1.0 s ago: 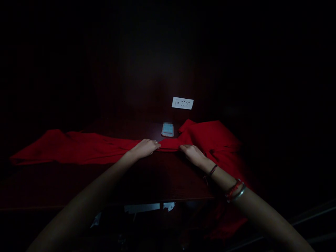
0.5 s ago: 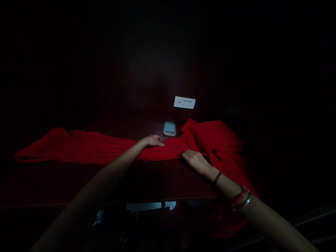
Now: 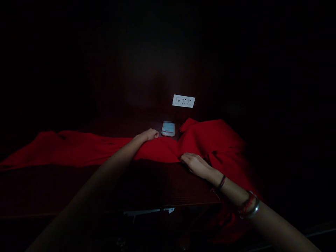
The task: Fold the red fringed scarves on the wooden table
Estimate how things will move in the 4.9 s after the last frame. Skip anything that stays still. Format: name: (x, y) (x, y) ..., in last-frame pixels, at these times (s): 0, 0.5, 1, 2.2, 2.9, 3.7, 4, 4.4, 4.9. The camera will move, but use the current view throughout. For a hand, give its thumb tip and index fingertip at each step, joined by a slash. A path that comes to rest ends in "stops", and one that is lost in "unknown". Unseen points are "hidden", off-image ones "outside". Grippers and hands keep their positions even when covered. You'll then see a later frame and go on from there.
red fringed scarf: (123, 148) (131, 148) (134, 146) (143, 143) (143, 151) (146, 153) (147, 153) (147, 154) (147, 145)
left hand: (156, 138)/(156, 139) (141, 161)/(149, 149) (146, 149)/(152, 146) (134, 146)/(139, 144) (105, 160)/(109, 162) (127, 154)/(127, 153) (123, 152)/(127, 153) (127, 163)/(128, 161) (127, 135)/(124, 134)
right hand: (185, 162)/(182, 163) (178, 158)/(174, 158) (177, 148)/(174, 149) (162, 143)/(161, 145) (173, 150)/(170, 152) (174, 159)/(171, 161) (174, 159)/(171, 161) (173, 160)/(171, 162) (178, 140)/(176, 142)

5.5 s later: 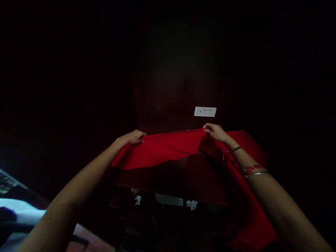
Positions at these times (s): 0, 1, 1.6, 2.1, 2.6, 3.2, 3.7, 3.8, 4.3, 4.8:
red fringed scarf: (171, 146) (169, 159) (165, 142) (165, 124) (165, 122) (168, 159) (173, 159) stops
left hand: (144, 142)/(144, 141) (130, 162)/(133, 162) (119, 129)/(121, 130) (115, 114)/(116, 113) (116, 103)/(115, 103) (115, 159)/(113, 159) unknown
right hand: (205, 129)/(203, 130) (210, 159)/(207, 159) (205, 137)/(204, 137) (207, 121)/(203, 119) (205, 121)/(201, 120) (193, 173)/(188, 172) (191, 174)/(190, 165) (188, 166)/(187, 158) (186, 157)/(192, 151) (185, 169)/(181, 168)

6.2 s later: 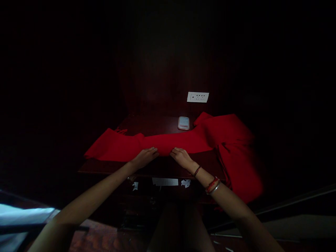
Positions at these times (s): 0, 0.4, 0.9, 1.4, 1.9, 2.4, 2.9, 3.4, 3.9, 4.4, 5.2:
red fringed scarf: (165, 144) (164, 145) (165, 139) (210, 116) (215, 130) (206, 131) (209, 127) (206, 129) (201, 136) (197, 138) (198, 137)
left hand: (154, 156)/(157, 157) (154, 139)/(156, 137) (166, 124)/(166, 122) (219, 88)/(223, 83) (215, 116)/(215, 110) (188, 150)/(190, 142) (185, 139)/(190, 137) (169, 141)/(172, 141) (174, 147)/(176, 141) (171, 144)/(171, 137) (165, 135)/(160, 139)
right hand: (171, 157)/(171, 157) (168, 156)/(167, 157) (182, 141)/(176, 141) (255, 111)/(248, 110) (240, 128)/(241, 125) (230, 129)/(226, 127) (240, 128)/(237, 130) (239, 136)/(236, 136) (193, 148)/(191, 141) (187, 158)/(187, 149) (185, 156)/(178, 154)

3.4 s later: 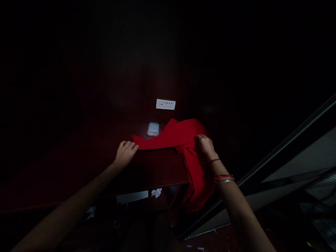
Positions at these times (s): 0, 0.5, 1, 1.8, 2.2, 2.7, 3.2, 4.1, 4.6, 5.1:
red fringed scarf: (173, 135) (168, 142) (166, 144) (165, 144) (165, 144) (164, 145) (164, 146) (166, 142) (189, 127) (182, 130)
left hand: (136, 150)/(140, 149) (141, 156)/(144, 149) (138, 152)/(139, 145) (132, 143)/(126, 149) (137, 150)/(136, 152) (129, 151)/(128, 153) (133, 151)/(131, 149) (143, 147)/(142, 147) (185, 109)/(188, 106) (168, 130)/(172, 135)
right hand: (199, 140)/(197, 140) (160, 155)/(159, 148) (155, 166)/(156, 157) (152, 165)/(145, 164) (147, 172)/(140, 167) (148, 162)/(143, 157) (136, 172)/(133, 169) (161, 158)/(159, 157) (211, 123)/(207, 122) (175, 149)/(179, 130)

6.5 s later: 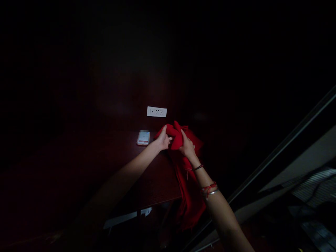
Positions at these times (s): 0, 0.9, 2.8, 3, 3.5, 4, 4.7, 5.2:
red fringed scarf: (175, 136) (179, 132) (104, 170) (108, 166) (101, 155) (99, 155) (106, 155) (98, 156)
left hand: (165, 126)/(177, 133) (174, 137)/(175, 141) (77, 162)/(64, 159) (96, 166)/(82, 156) (81, 156)/(65, 150) (66, 153)/(60, 151) (96, 163)/(99, 153) (70, 153)/(72, 147)
right hand: (176, 146)/(182, 130) (189, 134)/(190, 124) (132, 159)/(137, 147) (125, 157)/(129, 143) (109, 161)/(117, 150) (102, 167)/(106, 153) (118, 153)/(122, 147) (101, 160)/(103, 147)

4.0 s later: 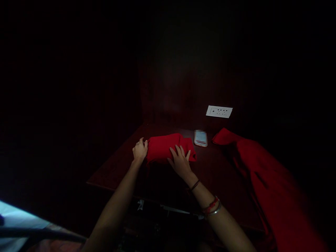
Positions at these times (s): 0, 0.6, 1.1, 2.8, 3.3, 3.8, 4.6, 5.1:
red fringed scarf: (165, 148) (169, 148) (165, 149) (176, 150) (164, 153) (164, 157) (161, 158) (161, 158)
left hand: (147, 141)/(143, 138) (163, 153)/(164, 146) (150, 142)/(150, 137) (163, 159)/(164, 151) (156, 145)/(157, 140) (146, 151)/(147, 145) (226, 141)/(223, 139) (236, 147)/(236, 145)
right hand: (169, 159)/(171, 148) (179, 149)/(181, 144) (169, 153)/(170, 142) unknown

